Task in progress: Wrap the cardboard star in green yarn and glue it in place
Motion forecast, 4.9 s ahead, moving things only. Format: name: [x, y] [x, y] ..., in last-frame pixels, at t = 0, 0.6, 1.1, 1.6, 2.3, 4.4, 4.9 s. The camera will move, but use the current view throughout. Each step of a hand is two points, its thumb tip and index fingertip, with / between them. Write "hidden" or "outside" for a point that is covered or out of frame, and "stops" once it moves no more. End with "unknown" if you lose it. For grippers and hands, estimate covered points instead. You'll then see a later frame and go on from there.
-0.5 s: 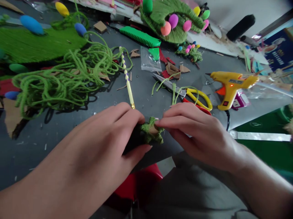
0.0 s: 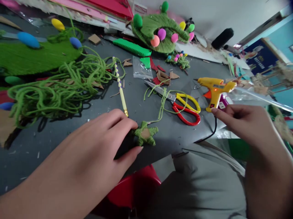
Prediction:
yellow hot glue gun: [216, 89] [235, 91] [195, 133] [193, 134] [198, 133] hidden hidden
left hand: [153, 142]/[149, 128] [136, 143]/[133, 132] [132, 144]/[134, 133] [131, 144]/[135, 134] [132, 141]/[134, 132] [134, 141]/[132, 131] [135, 141]/[133, 130]
right hand: [212, 112]/[234, 124] [209, 100]/[208, 96] [182, 149]/[178, 148] [177, 149]/[179, 150] [181, 150]/[178, 147] unknown

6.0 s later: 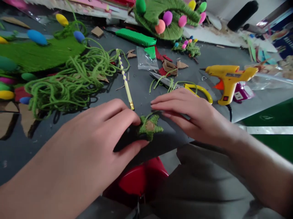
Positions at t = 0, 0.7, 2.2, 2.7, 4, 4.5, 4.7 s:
yarn-wrapped cardboard star: [150, 127] [151, 127] [152, 125] [151, 128] [156, 130] stops
green yarn strand: [172, 86] [154, 118] [162, 113] [162, 116] [179, 95] [178, 100] [177, 103]
left hand: [142, 137]/[138, 126] [137, 129]/[145, 126] [138, 120]/[128, 127] [135, 130]/[153, 102] [147, 121]/[156, 87] [145, 125]/[157, 92] [146, 125]/[158, 94]
right hand: [166, 114]/[150, 113] [156, 117]/[156, 122] [168, 110]/[165, 111] [172, 121]/[162, 119] [195, 85]/[187, 78] unknown

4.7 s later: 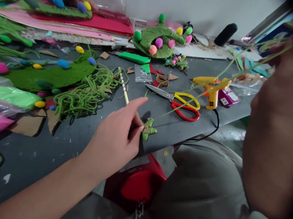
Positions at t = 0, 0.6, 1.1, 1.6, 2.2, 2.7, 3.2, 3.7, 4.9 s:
green yarn strand: [165, 109] [161, 116] [151, 119] [156, 122] [152, 123] [152, 125] [152, 124] [151, 125] [149, 122]
left hand: [140, 126]/[148, 102] [140, 124]/[148, 100] [131, 124]/[144, 98] [134, 135]/[147, 109] [147, 138]/[145, 112] [147, 126]/[145, 116] [140, 121]/[144, 115] [139, 130]/[149, 127] [140, 135]/[144, 117]

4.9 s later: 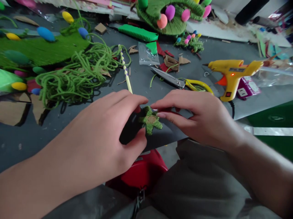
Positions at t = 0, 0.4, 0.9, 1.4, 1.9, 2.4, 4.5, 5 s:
yarn-wrapped cardboard star: [151, 120] [150, 121] [150, 121] [151, 121] [151, 120] [151, 121] [135, 122] [132, 122]
green yarn strand: [156, 113] [153, 117] [155, 116] [155, 117] [155, 117] [153, 118] [147, 121] [139, 121]
left hand: [145, 128]/[150, 106] [146, 129]/[149, 106] [142, 122]/[149, 105] [142, 123]/[149, 107] [146, 122]/[149, 105] [151, 120]/[149, 103] unknown
right hand: [161, 112]/[151, 112] [159, 115]/[154, 120] [163, 113]/[154, 119] [166, 116]/[151, 120] [162, 112]/[155, 120] [161, 111]/[155, 123] [158, 118]/[151, 124] [150, 119]/[141, 125]

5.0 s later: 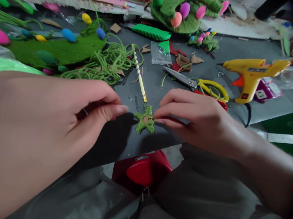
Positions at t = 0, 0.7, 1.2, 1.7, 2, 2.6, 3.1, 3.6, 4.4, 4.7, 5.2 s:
green yarn strand: [153, 119] [150, 119] [167, 120] [171, 119] [173, 116] [171, 118] [179, 110] [178, 112] [168, 121] [182, 113] [181, 112]
right hand: [164, 117]/[155, 123] [159, 117]/[153, 124] [157, 123]/[150, 122] [154, 121]/[149, 121] [159, 122]/[154, 121] [155, 122]/[152, 124] [168, 124]/[150, 124] [168, 126]/[153, 125] [168, 131]/[152, 127] [170, 127]/[153, 123] [169, 128]/[151, 123]

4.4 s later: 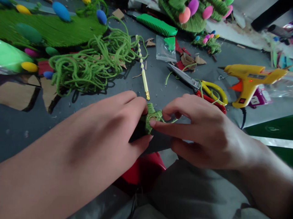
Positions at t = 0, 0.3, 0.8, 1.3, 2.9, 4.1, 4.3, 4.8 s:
yarn-wrapped cardboard star: [152, 119] [152, 119] [152, 119] [152, 119] [165, 122] [155, 119] stops
green yarn strand: [173, 121] [189, 114] [188, 113] [180, 116] [178, 117] [174, 116] stops
left hand: [141, 129]/[141, 121] [143, 128]/[141, 122] [142, 129]/[140, 123] [143, 128]/[142, 119] [168, 129]/[168, 125] [143, 117]/[142, 120] [144, 115]/[142, 117] [147, 103]/[153, 106]
right hand: [173, 132]/[155, 127] [175, 128]/[157, 123] [173, 128]/[155, 123] [173, 125]/[163, 110] [180, 122]/[182, 122] [168, 119]/[165, 123] [168, 122]/[163, 126] [164, 122]/[160, 121]

